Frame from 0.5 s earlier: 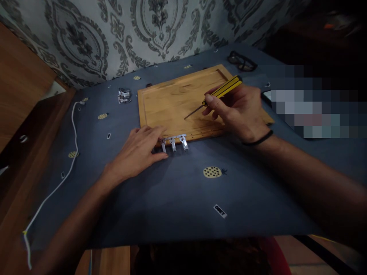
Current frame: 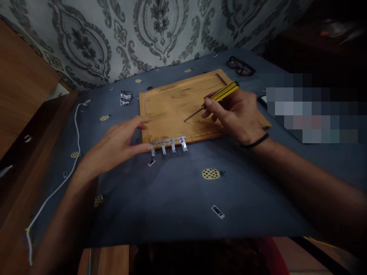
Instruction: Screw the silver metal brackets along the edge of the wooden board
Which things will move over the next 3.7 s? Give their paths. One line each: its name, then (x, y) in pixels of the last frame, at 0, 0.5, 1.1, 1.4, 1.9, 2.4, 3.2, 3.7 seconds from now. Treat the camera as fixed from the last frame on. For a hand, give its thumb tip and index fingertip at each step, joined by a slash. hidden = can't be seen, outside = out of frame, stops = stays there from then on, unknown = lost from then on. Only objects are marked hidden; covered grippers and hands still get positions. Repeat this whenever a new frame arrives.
yellow-handled screwdriver: (211, 102) (212, 102) (206, 106) (207, 104) (201, 107) (201, 108) (198, 110) (198, 111)
silver metal bracket: hidden hidden hidden hidden hidden (123, 108) (118, 120) (123, 112)
left hand: (154, 145)/(152, 125) (122, 131)/(125, 131) (114, 133)/(113, 130) (115, 133)/(115, 129) (124, 101)/(120, 98) (125, 105)/(121, 103) (119, 114)/(117, 112) (119, 113)/(121, 112)
right hand: (201, 100)/(206, 102) (200, 101)/(204, 105) (197, 107)/(198, 106) (202, 96)/(200, 99) (198, 102)/(198, 107) (196, 105)/(197, 111) (193, 111)/(194, 113) (193, 113)/(194, 110)

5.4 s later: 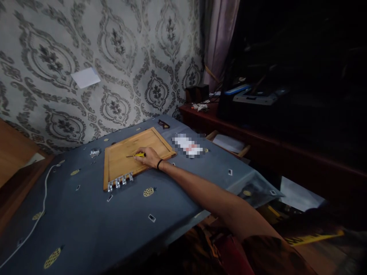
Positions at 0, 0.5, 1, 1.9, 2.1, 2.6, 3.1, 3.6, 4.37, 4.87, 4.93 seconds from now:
yellow-handled screwdriver: hidden (136, 156) (136, 155) (137, 154) (137, 155) (137, 156) (139, 157) (143, 153) (150, 158) stops
silver metal bracket: hidden hidden (183, 225) (166, 190) (166, 191) (166, 192) (157, 195) (154, 188) (158, 195) (150, 188) (149, 187)

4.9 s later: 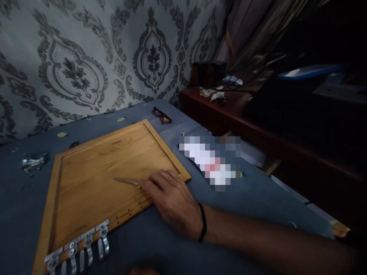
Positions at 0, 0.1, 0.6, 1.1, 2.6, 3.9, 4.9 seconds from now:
yellow-handled screwdriver: (139, 184) (141, 183) (144, 177) stops
silver metal bracket: outside outside outside outside (111, 229) (114, 229) (115, 227)
right hand: (148, 191)/(137, 186) (149, 188)/(141, 185) outside outside (103, 252)/(111, 258) (131, 233)/(115, 223) (133, 230)/(118, 220)

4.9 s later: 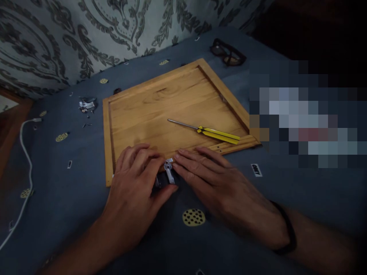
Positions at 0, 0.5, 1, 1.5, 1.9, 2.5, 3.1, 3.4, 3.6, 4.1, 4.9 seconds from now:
right hand: (191, 178)/(171, 166) (190, 180)/(171, 166) (190, 180)/(170, 167) (190, 179)/(171, 168) (190, 182)/(170, 170) (191, 182)/(168, 171) (190, 184)/(169, 173) (188, 186)/(169, 173) (188, 187)/(169, 175) (185, 185)/(170, 174) (189, 181)/(170, 176)

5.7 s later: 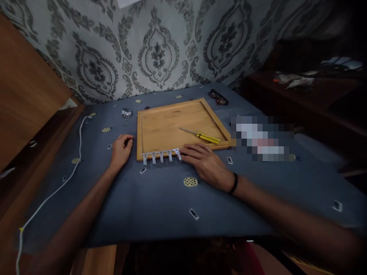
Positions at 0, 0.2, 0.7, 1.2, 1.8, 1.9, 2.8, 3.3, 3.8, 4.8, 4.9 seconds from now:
small screw: hidden hidden hidden hidden hidden hidden (125, 129) (144, 124) (182, 146) stops
left hand: (133, 139)/(134, 138) (134, 139)/(131, 137) (132, 141)/(128, 137) (132, 142)/(129, 137) (125, 125)/(122, 121) (125, 126)/(122, 122) (124, 130)/(125, 132) (144, 124)/(143, 126) (182, 145)/(179, 148) stops

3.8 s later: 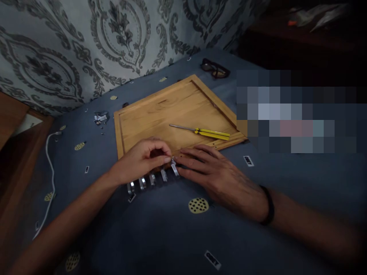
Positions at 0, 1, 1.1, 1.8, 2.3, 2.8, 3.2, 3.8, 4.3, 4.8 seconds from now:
left hand: (173, 158)/(170, 161) (173, 155)/(172, 158) (174, 155)/(172, 158) (173, 155)/(173, 157) (174, 156)/(174, 158) (173, 156)/(172, 159) (173, 156)/(171, 159) (169, 153)/(170, 154) (179, 180)/(170, 162) (178, 176)/(170, 163)
right hand: (191, 171)/(173, 170) (193, 170)/(175, 172) (193, 171)/(175, 172) (190, 173)/(177, 172) (191, 173)/(176, 172) (190, 172)/(176, 172) (191, 173)/(176, 171) (192, 173)/(174, 172) (186, 176)/(174, 172) (186, 177)/(174, 172)

